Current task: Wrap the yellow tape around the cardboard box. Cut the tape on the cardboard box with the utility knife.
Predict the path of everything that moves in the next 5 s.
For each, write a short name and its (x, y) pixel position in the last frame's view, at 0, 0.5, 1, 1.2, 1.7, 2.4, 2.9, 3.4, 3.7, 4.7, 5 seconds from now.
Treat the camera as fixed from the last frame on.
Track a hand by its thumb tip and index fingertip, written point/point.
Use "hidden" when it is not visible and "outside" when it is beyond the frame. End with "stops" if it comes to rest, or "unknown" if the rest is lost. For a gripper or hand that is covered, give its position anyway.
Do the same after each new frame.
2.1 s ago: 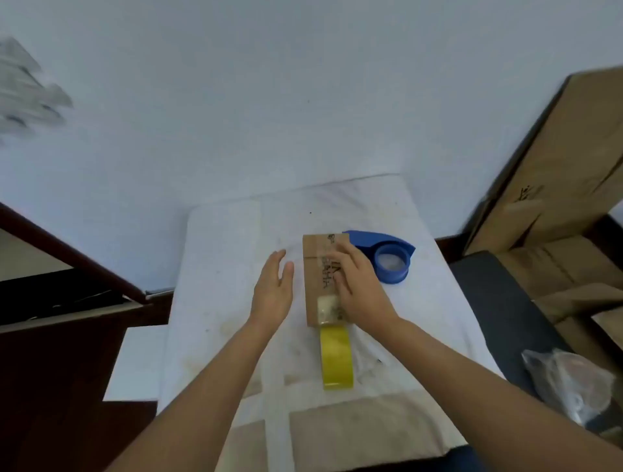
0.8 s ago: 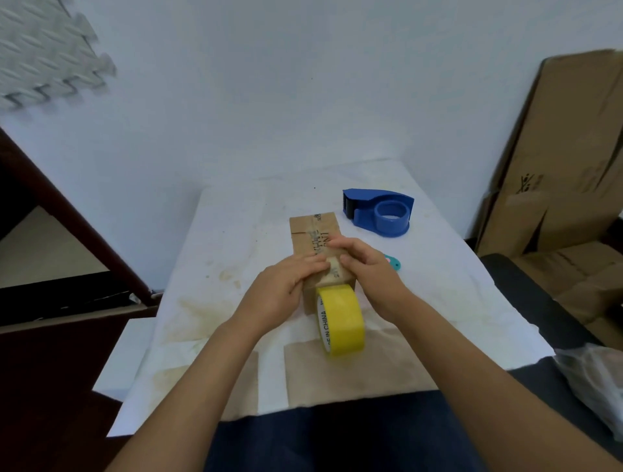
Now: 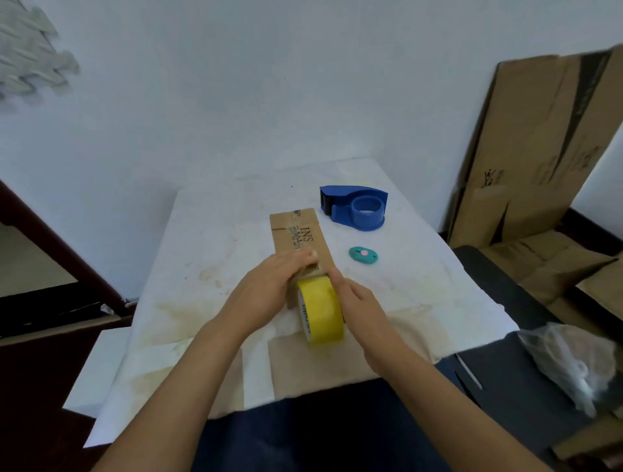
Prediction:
yellow tape roll: (320, 310) (320, 315) (325, 344) (324, 345) (317, 322) (317, 322) (317, 322) (317, 322) (313, 313) (309, 331) (309, 328)
small teal utility knife: (363, 255) (363, 255) (363, 255) (363, 255) (363, 255) (364, 255) (358, 223) (312, 230) (308, 229) (315, 232) (315, 231)
left hand: (289, 274)/(313, 253) (289, 274)/(316, 252) (310, 266)/(319, 253) (322, 275)/(318, 254) (313, 286)/(317, 256) (313, 285)/(317, 259) (310, 272)/(315, 242) (260, 260)/(272, 269) (300, 270)/(317, 303) (310, 289)/(321, 316) (304, 282)/(302, 305)
right hand: (331, 267)/(320, 292) (314, 286)/(298, 299) (320, 305)/(303, 322) (320, 306)/(302, 325) (355, 277)/(341, 306) (361, 249)/(371, 246) (356, 217)/(352, 222) (312, 231)/(305, 223) (316, 239)/(306, 245) (304, 266)/(305, 250) (303, 265)/(303, 247)

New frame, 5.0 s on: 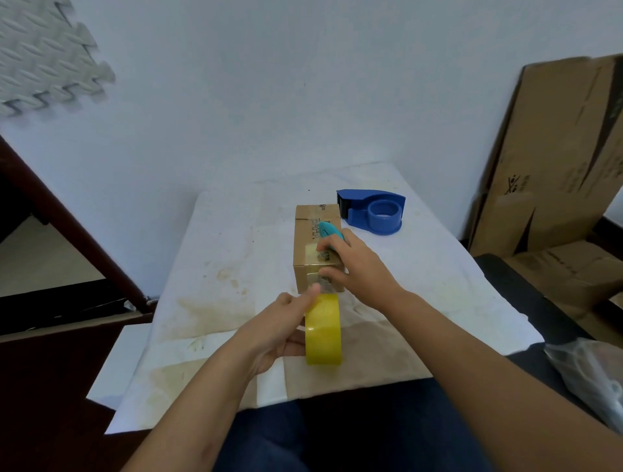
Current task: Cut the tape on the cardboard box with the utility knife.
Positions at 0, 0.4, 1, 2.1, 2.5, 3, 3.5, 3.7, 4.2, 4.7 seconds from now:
yellow tape roll: (323, 329) (330, 327) (323, 329) (320, 331) (322, 330) (322, 331) (310, 331) (307, 330) (306, 336) (315, 306)
small teal utility knife: (331, 233) (332, 232) (359, 221) (330, 273) (326, 277) (326, 277) (338, 267) (343, 260) (322, 249) (345, 236)
left hand: (319, 283)/(317, 306) (326, 291)/(333, 291) (333, 292)/(335, 292) (329, 291)/(332, 289) (327, 290)/(332, 288) (329, 291)/(334, 288) (323, 294)/(330, 296) (326, 291)/(332, 296) (322, 294)/(329, 300) (311, 269)/(328, 269)
right hand: (318, 267)/(319, 249) (320, 266)/(320, 247) (358, 221)/(351, 208) (320, 272)/(328, 274) (320, 277)/(322, 273) (328, 278)/(323, 271) (335, 270)/(342, 267) (336, 260)/(344, 268) (321, 247)/(313, 246) (346, 237)/(338, 223)

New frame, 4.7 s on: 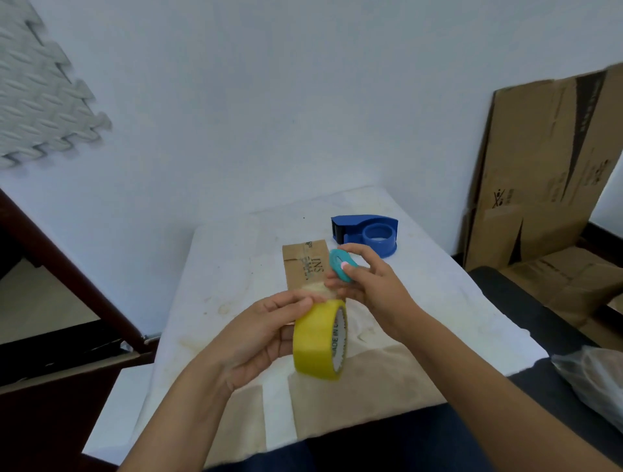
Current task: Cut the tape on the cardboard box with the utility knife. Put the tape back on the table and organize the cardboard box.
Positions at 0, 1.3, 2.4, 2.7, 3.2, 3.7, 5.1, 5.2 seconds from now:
small brown cardboard box: (311, 284) (311, 284) (310, 283) (309, 283) (309, 284) (312, 282) (293, 260) (293, 260)
yellow tape roll: (320, 339) (419, 281) (408, 289) stops
small teal utility knife: (344, 265) (423, 261) (369, 318) (362, 318) (361, 318) (360, 316) (406, 263) (404, 270)
left hand: (313, 302)/(330, 299) (362, 244)/(358, 227) (314, 291)/(326, 278) (315, 291)/(327, 277) (319, 290)/(327, 276) (328, 298)/(328, 278) (346, 286)/(351, 267) (356, 291)/(361, 272)
right hand: (345, 265)/(335, 252) (411, 262)/(413, 261) (349, 310)/(340, 314) (336, 307)/(335, 313) (336, 313)/(337, 318) (336, 312)/(337, 318) (397, 261)/(392, 259) (395, 268)/(391, 264)

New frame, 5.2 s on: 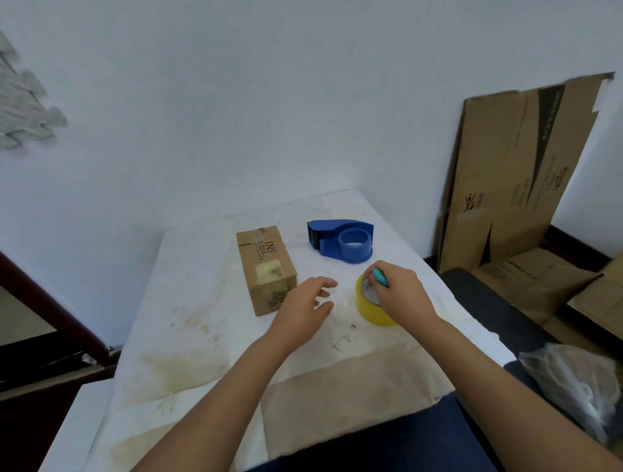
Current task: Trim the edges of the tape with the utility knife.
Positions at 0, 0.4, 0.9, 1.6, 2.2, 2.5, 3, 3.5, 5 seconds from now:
yellow tape roll: (382, 299) (383, 297) (384, 297) (385, 297) (346, 310) (334, 335) (331, 340) stops
small teal utility knife: (380, 277) (379, 288) (370, 284) (374, 306) (380, 288) (352, 306) (351, 313) (350, 309) (351, 302)
left hand: (331, 300)/(336, 280) (339, 296)/(342, 277) (284, 296)/(283, 260) (356, 311)/(352, 293) (333, 274)/(335, 275) (328, 298)/(331, 297) (332, 305)/(335, 306) (320, 298)/(324, 298) (310, 314)/(314, 298)
right hand: (371, 276)/(367, 271) (375, 287)/(367, 283) (367, 285)/(359, 278) (373, 303)/(367, 285) (363, 278)/(349, 271) (324, 302)/(327, 293) (324, 309)/(329, 303) (328, 304)/(324, 297) (328, 305)/(320, 299)

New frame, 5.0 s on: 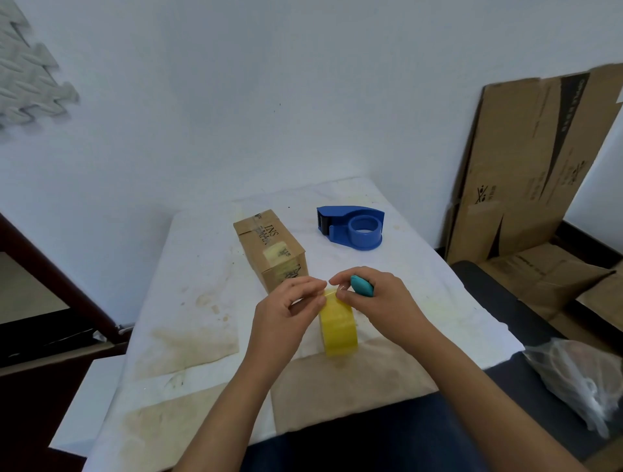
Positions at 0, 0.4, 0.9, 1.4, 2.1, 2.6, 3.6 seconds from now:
yellow tape roll: (338, 322) (339, 321) (336, 321) (336, 319) (335, 326) (385, 288) (385, 271)
small teal utility knife: (361, 285) (362, 288) (361, 290) (363, 291) (360, 296) (379, 268) (388, 258)
left hand: (320, 296)/(324, 280) (324, 294)/(325, 277) (324, 291)/(323, 286) (325, 285)/(328, 286) (319, 287)/(322, 293) (312, 281)/(327, 278) (310, 270)/(322, 267)
right hand: (337, 288)/(330, 281) (340, 288)/(333, 282) (339, 286)/(335, 282) (336, 286)/(342, 288) (335, 287)/(338, 287) (373, 267)/(376, 261) (386, 269)/(379, 252)

